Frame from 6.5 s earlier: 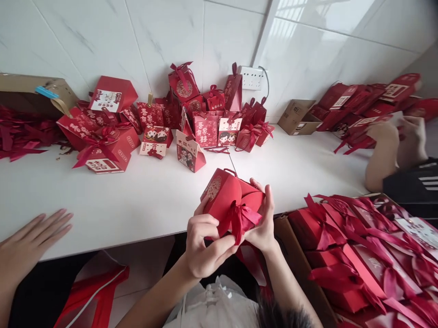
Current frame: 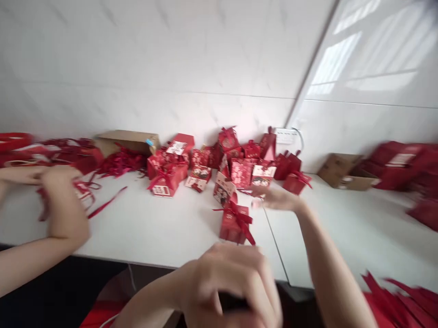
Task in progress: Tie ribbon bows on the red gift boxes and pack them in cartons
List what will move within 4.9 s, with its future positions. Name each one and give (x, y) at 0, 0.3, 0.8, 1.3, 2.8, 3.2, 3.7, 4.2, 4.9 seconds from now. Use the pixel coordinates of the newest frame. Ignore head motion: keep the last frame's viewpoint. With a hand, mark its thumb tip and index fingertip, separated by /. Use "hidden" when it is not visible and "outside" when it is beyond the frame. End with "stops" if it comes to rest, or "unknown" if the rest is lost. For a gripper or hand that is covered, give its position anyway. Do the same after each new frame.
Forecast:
red gift box with ribbon bow and cord handle: (235, 224) (235, 224) (236, 221) (236, 219) (232, 233) (227, 248) (230, 249) stops
left hand: (255, 287)/(257, 311) (224, 212)/(221, 217) (224, 204)/(219, 215) (191, 193)/(184, 203) (224, 231)/(215, 230) (221, 235)/(204, 238) (217, 243)/(207, 250) (213, 247)/(205, 256) (214, 242)/(202, 254)
right hand: (259, 212)/(251, 199) (280, 205)/(276, 220) (250, 225)/(254, 242) (297, 222)/(301, 238) (242, 238)/(254, 242) (240, 239)/(250, 246) (246, 240)/(250, 256) (245, 243)/(252, 258) (248, 248)/(253, 261)

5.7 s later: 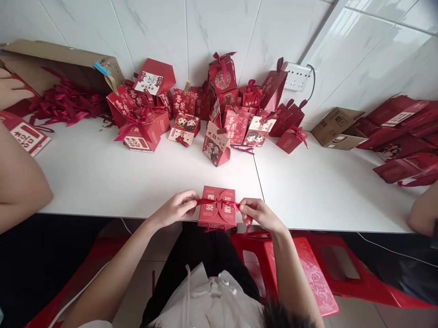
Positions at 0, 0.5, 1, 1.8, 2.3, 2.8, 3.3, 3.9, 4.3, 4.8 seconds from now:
left hand: (199, 202)/(194, 208) (193, 200)/(196, 203) (199, 198)/(201, 203) (216, 185)/(221, 191) (217, 184)/(213, 187) (206, 195)/(207, 199) (213, 197)/(215, 202) (215, 194)/(216, 205) (208, 190)/(208, 204) (204, 201)/(202, 211)
right hand: (239, 207)/(242, 215) (226, 200)/(218, 202) (222, 195)/(217, 195) (214, 196)/(211, 196) (211, 198)/(221, 197) (217, 198)/(220, 198) (220, 196)/(221, 198) (221, 203)/(219, 202) (226, 200)/(223, 201) (233, 206)/(230, 208)

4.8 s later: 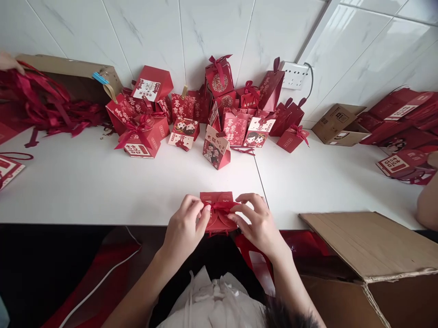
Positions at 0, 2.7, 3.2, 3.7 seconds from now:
bunch of red ribbons: (31, 91) hidden (250, 120) (282, 121)
right hand: (235, 211)/(232, 212) (252, 200)/(253, 215) (240, 151)/(285, 89) (299, 110)/(303, 112)

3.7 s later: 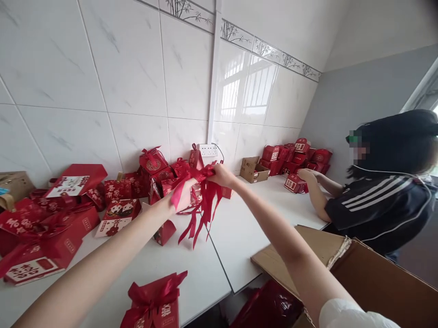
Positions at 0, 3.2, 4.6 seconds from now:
red gift box with ribbon bow and cord handle: (154, 306) hidden (152, 324)
right hand: (210, 177)/(212, 178) (250, 191)/(252, 189) (177, 294)/(190, 310)

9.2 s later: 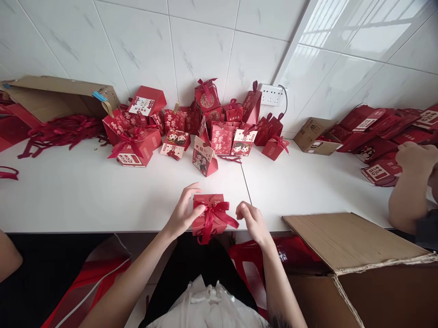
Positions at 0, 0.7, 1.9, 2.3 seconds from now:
left hand: (203, 205)/(202, 194) (203, 209)/(193, 217) (205, 203)/(204, 203) (192, 201)/(188, 202)
right hand: (239, 203)/(238, 219) (224, 201)/(230, 214) (224, 205)/(229, 218) (225, 204)/(230, 217)

